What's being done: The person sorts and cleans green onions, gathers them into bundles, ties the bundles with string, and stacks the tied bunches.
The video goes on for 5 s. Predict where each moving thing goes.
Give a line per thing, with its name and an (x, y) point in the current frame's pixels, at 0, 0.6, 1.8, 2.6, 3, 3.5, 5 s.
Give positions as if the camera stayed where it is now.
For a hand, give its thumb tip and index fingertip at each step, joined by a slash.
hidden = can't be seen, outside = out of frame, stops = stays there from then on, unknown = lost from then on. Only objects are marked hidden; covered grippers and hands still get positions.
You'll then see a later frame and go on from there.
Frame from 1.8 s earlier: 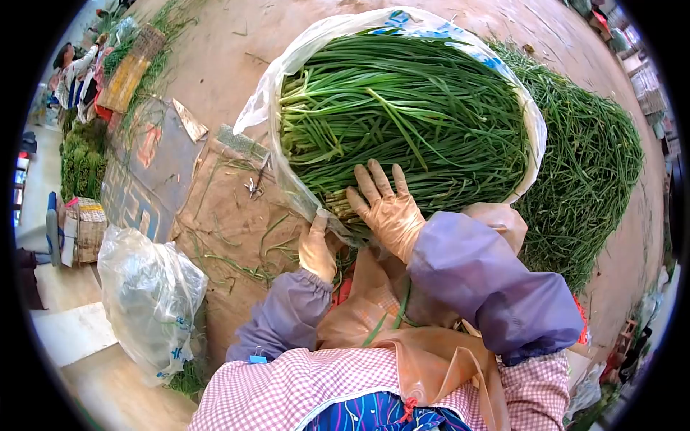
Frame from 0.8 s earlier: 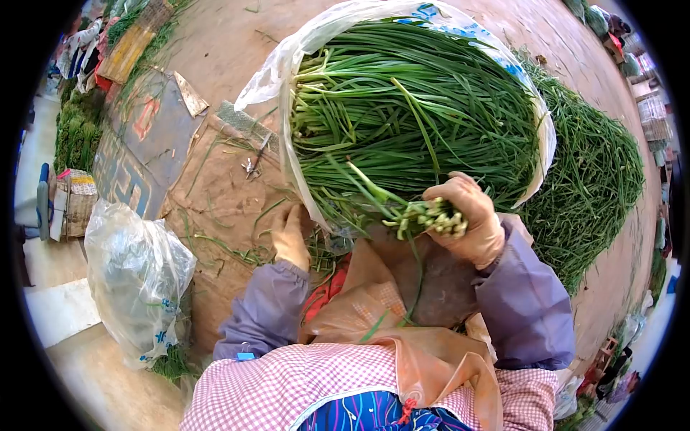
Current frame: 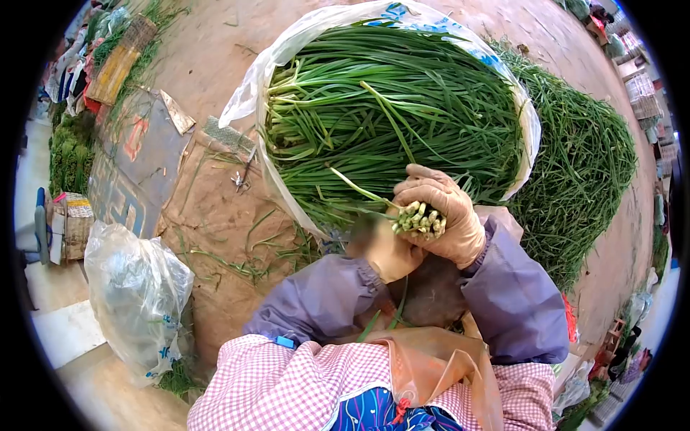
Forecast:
bunch of green onions: (418, 219) (432, 209) (446, 203) (608, 232) (610, 271) (570, 331) (461, 289)
left hand: (426, 241)/(427, 203) (270, 158)/(285, 158) (381, 92)/(370, 97) (395, 200)/(418, 168) (378, 115)/(384, 110) (598, 380)/(615, 300) (495, 283)/(481, 290)
right hand: (404, 234)/(402, 199) (420, 220)/(421, 185) (422, 215)/(427, 187) (662, 272)/(661, 255) (646, 301)/(647, 297) (630, 297)/(626, 284) (488, 261)/(469, 253)

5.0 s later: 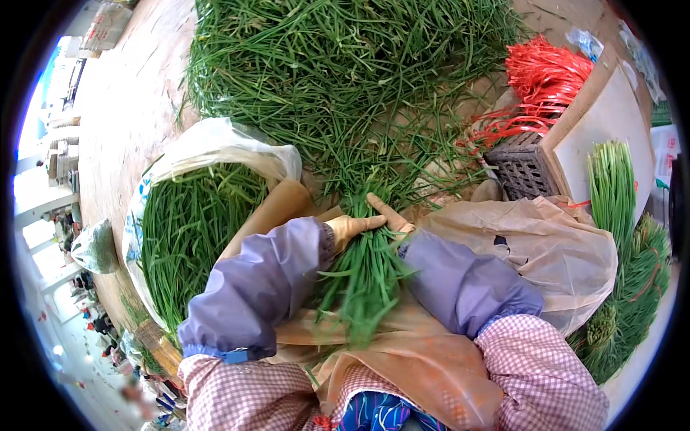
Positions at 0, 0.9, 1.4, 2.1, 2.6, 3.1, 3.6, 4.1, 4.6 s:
bunch of green onions: (367, 264) (284, 289) (288, 317) (322, 332) (299, 346) (313, 330) (309, 319) (310, 317) (312, 314)
left hand: (383, 219)/(385, 237) (292, 373)/(290, 361) (303, 384)/(304, 369) (309, 388)/(309, 348) (309, 392)/(311, 376) (308, 393)/(312, 369) (320, 388)/(320, 377) stops
right hand: (369, 196)/(350, 215) (374, 161)/(312, 146) (400, 127)/(405, 118) (268, 259)/(276, 257) (330, 355)/(278, 338) (285, 254)/(285, 265) (326, 354)/(333, 309) (401, 224)/(397, 227) (396, 204)/(394, 204)

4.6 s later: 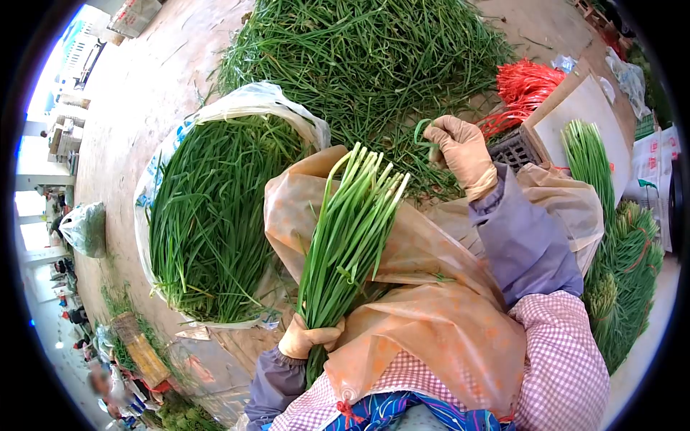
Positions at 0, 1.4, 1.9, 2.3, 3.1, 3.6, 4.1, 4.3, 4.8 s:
bunch of green onions: (343, 246) (329, 239) (323, 241) (324, 243) (386, 254) (394, 260) (394, 266) (385, 274) (388, 266)
left hand: (339, 337)/(339, 323) (316, 328)/(333, 319) (312, 327)/(333, 308) (312, 329)/(335, 305) (342, 332)/(331, 277) (370, 244)/(366, 220) (382, 254)/(379, 223) (354, 254)/(365, 234) (337, 205)/(342, 186)
right hand: (425, 136)/(423, 139) (374, 226)/(358, 205) (410, 193)/(403, 168) (394, 199)/(382, 184) (413, 155)/(362, 168) (417, 156)/(392, 172) (420, 159)/(408, 181) (419, 160)/(410, 184) (420, 157)/(380, 163)

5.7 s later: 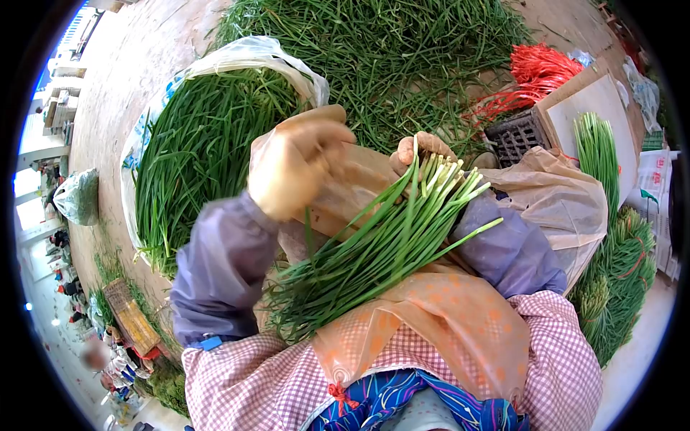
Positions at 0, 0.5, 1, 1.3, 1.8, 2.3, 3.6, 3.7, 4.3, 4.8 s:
bunch of green onions: (379, 242) (392, 239) (401, 239) (392, 228) (395, 231) (391, 232) (391, 232) (390, 233) (394, 241) (397, 238)
left hand: (336, 151)/(346, 138) (391, 178)/(387, 153) (418, 250)/(424, 193) (403, 245)/(411, 193) (418, 261)/(426, 212) (414, 249)/(414, 201) (391, 238)/(408, 205) (392, 235)/(408, 204) (383, 226)/(407, 213) (385, 231)/(401, 204)
right hand: (422, 134)/(409, 157) (418, 129)/(397, 147) (431, 128)/(402, 147) (524, 170)/(464, 161) (426, 148)/(408, 138) (421, 153)/(424, 150) (522, 117)/(479, 103) (493, 155)/(456, 149) (438, 128)/(442, 128) (393, 167)/(399, 157)

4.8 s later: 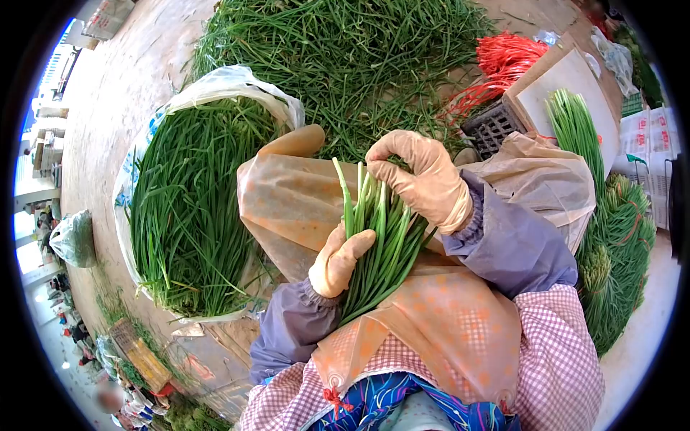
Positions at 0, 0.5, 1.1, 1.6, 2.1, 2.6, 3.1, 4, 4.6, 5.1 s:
bunch of green onions: (383, 242) (377, 239) (379, 244) (463, 127) (475, 133) (456, 157) (429, 137) (421, 107) (520, 167) (575, 159)
left hand: (370, 237)/(383, 209) (362, 232)/(381, 209) (412, 250)/(411, 217) (374, 253)/(386, 234) (411, 134)/(409, 113) (486, 151)/(484, 118) (454, 139)/(451, 105) (457, 110)/(435, 78) (428, 14)/(426, 9) (608, 162)/(577, 119)
right hand: (367, 174)/(373, 165) (520, 99)/(508, 94) (369, 178)/(352, 152) (559, 33)/(546, 20) (543, 54)/(535, 41) (477, 64)/(459, 55) (464, 115)/(456, 93) (421, 205)/(458, 99) (524, 229)/(520, 160) (557, 208)/(553, 161)

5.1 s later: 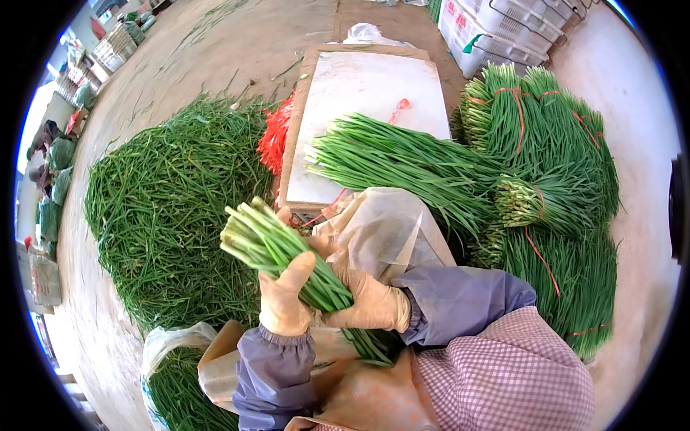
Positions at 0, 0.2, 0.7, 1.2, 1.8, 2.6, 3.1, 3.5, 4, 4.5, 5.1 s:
bunch of green onions: (302, 269) (290, 258) (353, 169) (359, 167) (356, 167) (359, 167) (360, 168) (357, 167) (289, 204) (381, 154) (362, 146)
left hand: (307, 257)/(288, 214) (292, 231)/(278, 188) (367, 161)/(348, 138) (368, 167)/(354, 147) (366, 169)/(351, 149) (366, 170)/(350, 147) (366, 172)/(349, 150) (364, 172)/(346, 148) (306, 181)/(290, 127) (314, 200)/(314, 199) (304, 130)/(297, 122)
right hand: (319, 326)/(302, 278) (391, 263)/(380, 241) (448, 189)/(453, 189) (460, 171)/(457, 153) (434, 176)/(432, 177) (421, 160)/(422, 160) (423, 187)/(423, 174) (416, 225)/(402, 204) (322, 269)/(324, 166) (392, 173)/(390, 124) (375, 167)/(376, 116)

